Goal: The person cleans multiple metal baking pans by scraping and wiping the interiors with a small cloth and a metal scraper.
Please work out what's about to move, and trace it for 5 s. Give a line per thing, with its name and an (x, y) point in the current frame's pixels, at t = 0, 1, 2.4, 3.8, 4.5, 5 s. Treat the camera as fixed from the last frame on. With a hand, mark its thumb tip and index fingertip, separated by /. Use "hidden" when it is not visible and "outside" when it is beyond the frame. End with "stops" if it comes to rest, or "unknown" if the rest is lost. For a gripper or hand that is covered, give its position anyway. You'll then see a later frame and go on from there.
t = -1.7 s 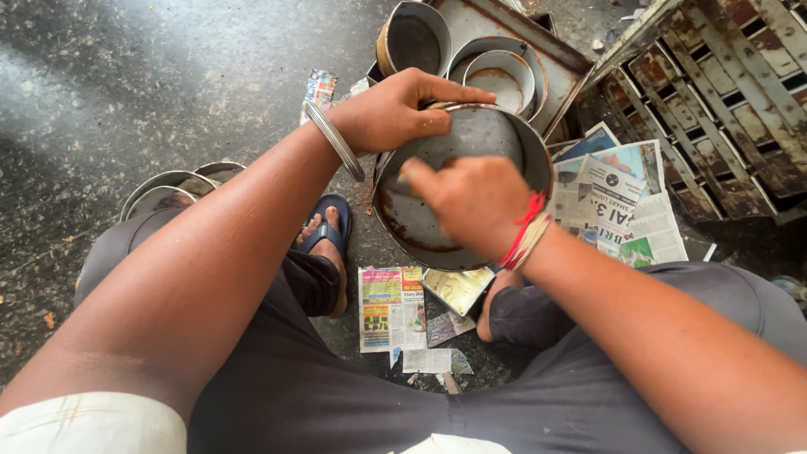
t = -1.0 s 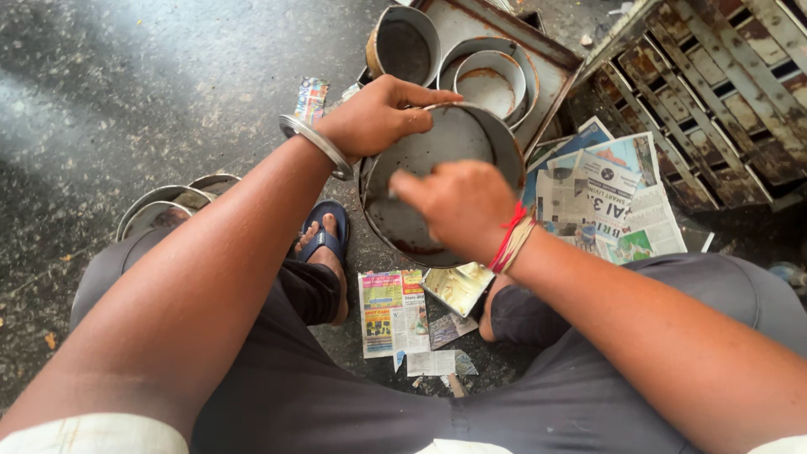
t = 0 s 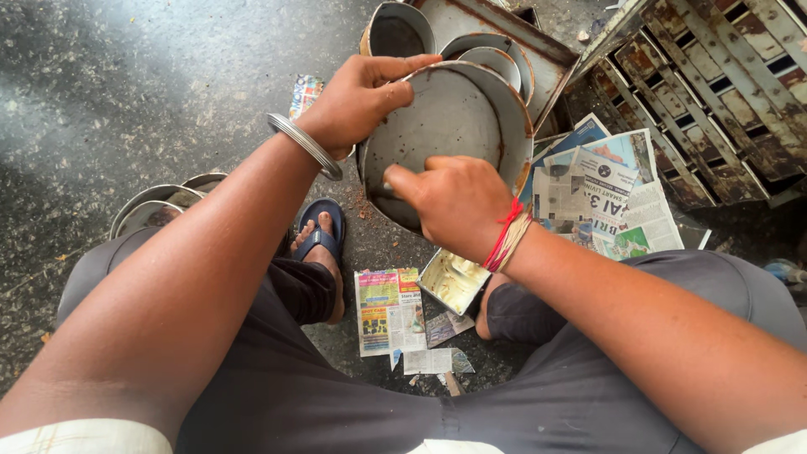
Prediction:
large round metal cake pan: (446, 146) (423, 139) (388, 136) (385, 175) (379, 159) (379, 173)
flat rectangular metal scraper: (388, 187) (422, 192) (532, 111) (497, 144) (500, 135) (494, 147)
left hand: (410, 100)/(442, 67) (403, 96)/(429, 54) (363, 79)/(386, 37) (382, 102)/(395, 87) (370, 86)/(380, 72) (382, 96)/(384, 94)
right hand: (418, 197)/(398, 179) (435, 195)/(406, 183) (514, 97)/(526, 60) (470, 124)/(491, 83) (477, 110)/(494, 82) (466, 116)/(482, 91)

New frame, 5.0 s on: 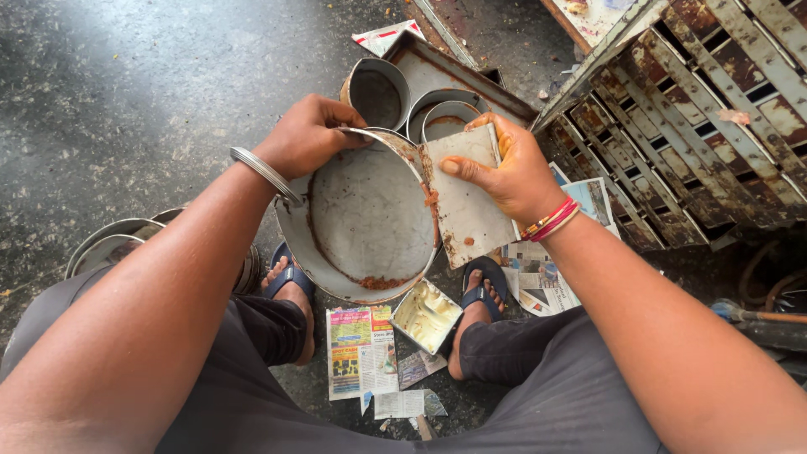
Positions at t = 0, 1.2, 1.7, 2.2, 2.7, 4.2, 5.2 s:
large round metal cake pan: (359, 214) (364, 197) (363, 201) (367, 191) (366, 179) (367, 165) (346, 169)
flat rectangular metal scraper: (472, 195) (481, 182) (483, 172) (481, 177) (493, 165) (501, 162) (475, 167)
left hand: (364, 142)/(366, 139) (350, 121)/(359, 120) (350, 124)/(361, 118) (348, 121)/(359, 116) (341, 107)/(352, 105) (330, 95)/(337, 102) (319, 100)/(314, 98)
right hand: (445, 166)/(460, 143) (459, 149)/(485, 120) (467, 136)/(487, 113) (466, 134)/(482, 119) (472, 133)/(513, 107) (486, 120)/(520, 105) (461, 131)/(490, 113)

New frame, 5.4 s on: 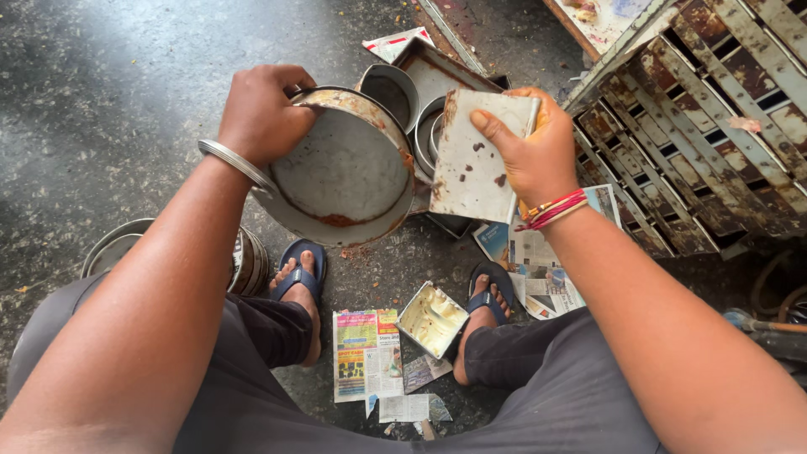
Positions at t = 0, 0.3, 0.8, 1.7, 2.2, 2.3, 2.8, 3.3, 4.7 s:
large round metal cake pan: (335, 166) (341, 170) (354, 167) (354, 173) (355, 162) (357, 163) (355, 182) (360, 211) (333, 275)
flat rectangular metal scraper: (482, 155) (467, 177) (469, 178) (452, 182) (473, 170) (473, 169) (475, 173) (457, 180) (402, 223)
left hand: (307, 107)/(309, 87) (306, 108)/(316, 93) (316, 111)/(325, 94) (330, 125)/(336, 98) (323, 111)/(319, 93) (326, 111)/(321, 95) (323, 124)/(333, 100) (347, 162)/(366, 131) (349, 209)/(349, 212)
right hand: (476, 120)/(499, 106) (456, 142)/(471, 129) (464, 138)/(473, 132) (448, 136)/(460, 132) (471, 124)/(487, 125) (473, 125)/(488, 124) (467, 128)/(481, 119) (443, 138)/(457, 128) (423, 212)/(413, 207)

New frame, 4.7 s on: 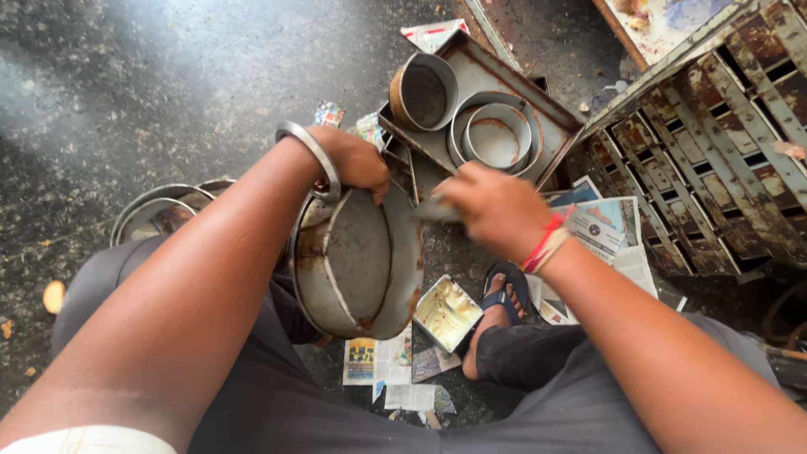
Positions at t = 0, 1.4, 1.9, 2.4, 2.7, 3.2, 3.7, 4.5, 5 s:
large round metal cake pan: (357, 256) (376, 241) (392, 226) (397, 223) (400, 226) (407, 223) (409, 227) (407, 233) (421, 210)
flat rectangular metal scraper: (435, 211) (426, 209) (441, 215) (444, 219) (438, 229) (447, 214) (456, 214) (444, 235) (441, 239)
left hand: (380, 192)/(378, 196) (395, 170)/(393, 165) (419, 162)/(408, 152) (420, 158)/(413, 153) (422, 160)/(416, 153) (427, 164)/(425, 161) (424, 163)/(419, 161) (429, 169)/(425, 167) (436, 160)/(463, 145)
right hand: (457, 201)/(447, 195) (439, 240)/(437, 213) (451, 231)/(458, 216) (455, 236)/(463, 228) (444, 231)/(454, 214) (460, 228)/(466, 230) (468, 214)/(474, 204) (459, 228)/(466, 226) (448, 229)/(461, 222)

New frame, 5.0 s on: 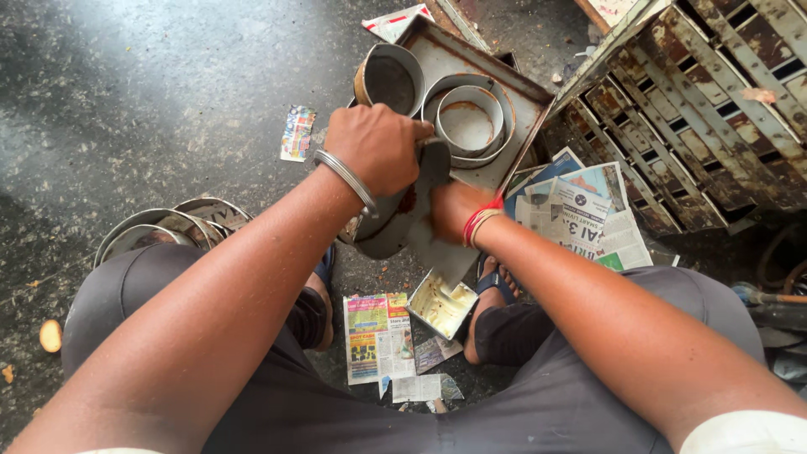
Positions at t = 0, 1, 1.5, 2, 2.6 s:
large round metal cake pan: (397, 204) (340, 132) (336, 111) (334, 99) (338, 103)
flat rectangular metal scraper: (425, 231) (501, 100) (470, 98) (457, 111) (479, 86)
left hand: (404, 152)/(430, 135) (309, 133)/(319, 96) (308, 104)/(319, 77) (307, 92)/(318, 68) (301, 95)/(319, 76)
right hand: (430, 220)/(443, 212) (510, 54)/(515, 57) (479, 56)/(481, 65) (461, 72)/(470, 78) (482, 57)/(485, 77)

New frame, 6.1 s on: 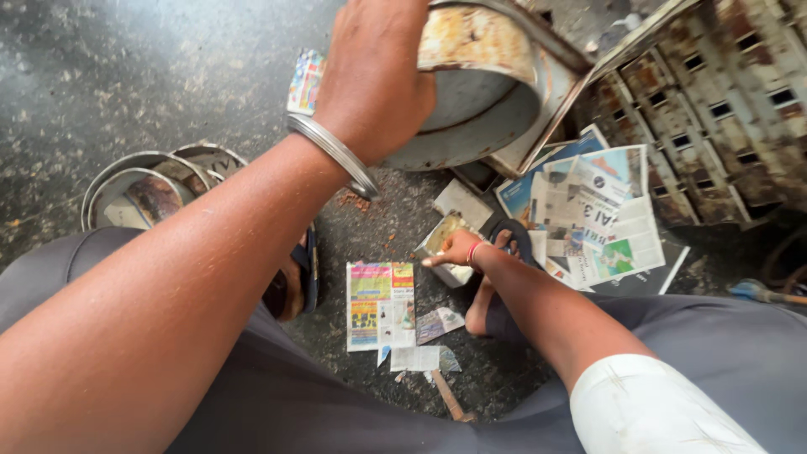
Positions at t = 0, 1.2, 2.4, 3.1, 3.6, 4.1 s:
large round metal cake pan: (460, 86) (499, 115) (495, 146) (490, 132) (488, 128) (502, 137)
left hand: (413, 64)/outside (468, 65)/(400, 52) (484, 101)/(425, 82) (467, 79)/(403, 69) (466, 74)/(398, 56) (483, 87)/(410, 61)
right hand: (433, 257)/(450, 254) (473, 181)/(490, 190) (501, 159)/(493, 153) (498, 183)/(467, 141) (498, 176)/(482, 148) (511, 150)/(495, 113)

